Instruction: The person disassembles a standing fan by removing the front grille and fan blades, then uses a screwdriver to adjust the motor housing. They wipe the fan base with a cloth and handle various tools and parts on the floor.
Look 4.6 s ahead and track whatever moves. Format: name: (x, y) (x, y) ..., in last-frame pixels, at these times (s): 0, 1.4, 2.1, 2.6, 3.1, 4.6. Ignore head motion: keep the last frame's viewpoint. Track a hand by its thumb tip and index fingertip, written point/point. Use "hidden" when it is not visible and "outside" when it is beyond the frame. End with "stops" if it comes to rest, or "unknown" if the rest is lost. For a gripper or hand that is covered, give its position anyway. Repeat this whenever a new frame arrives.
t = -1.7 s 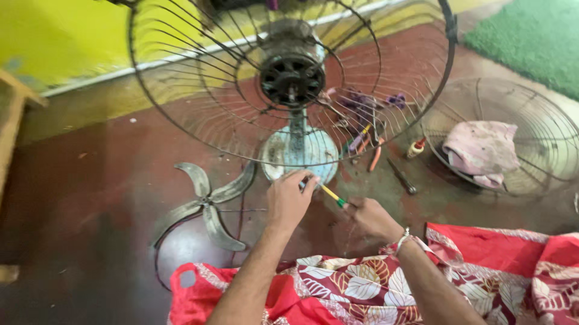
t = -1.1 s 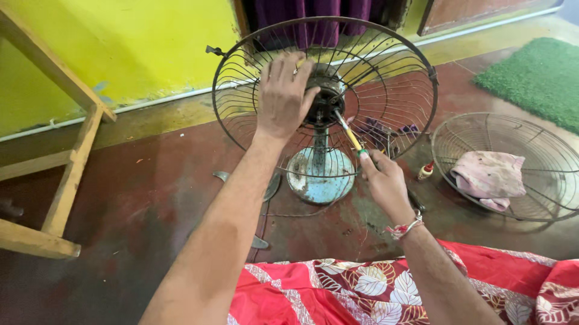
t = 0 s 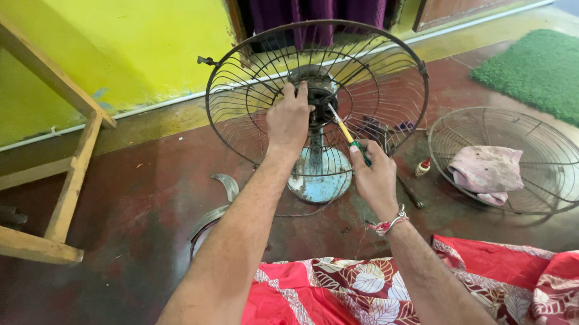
yellow and green screwdriver: (347, 135) (350, 123) (352, 123) (356, 115) (355, 112) (351, 116)
left hand: (312, 109)/(302, 83) (312, 105)/(312, 79) (313, 104)/(312, 82) (311, 103)/(312, 80) (311, 103)/(311, 79) (302, 102)/(316, 80)
right hand: (354, 147)/(357, 145) (356, 134)/(364, 129) (357, 128)/(368, 134) (361, 120)/(377, 125) (360, 117)/(378, 120) (356, 121)/(371, 128)

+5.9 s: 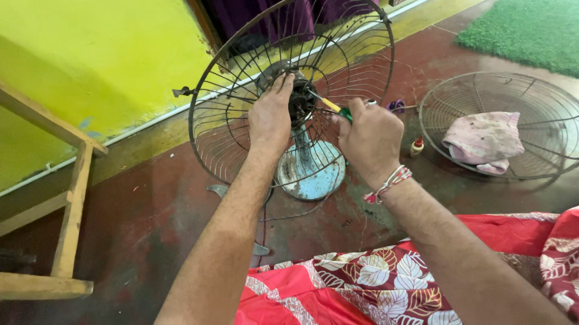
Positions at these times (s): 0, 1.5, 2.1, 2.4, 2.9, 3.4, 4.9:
yellow and green screwdriver: (333, 107) (334, 107) (331, 110) (329, 150) (319, 147) (315, 149) (312, 143)
right hand: (335, 119)/(353, 117) (335, 120)/(351, 112) (334, 121)/(347, 118) (331, 159)/(339, 150) (323, 156)/(330, 150) (323, 153)/(324, 157) (315, 151)/(326, 157)

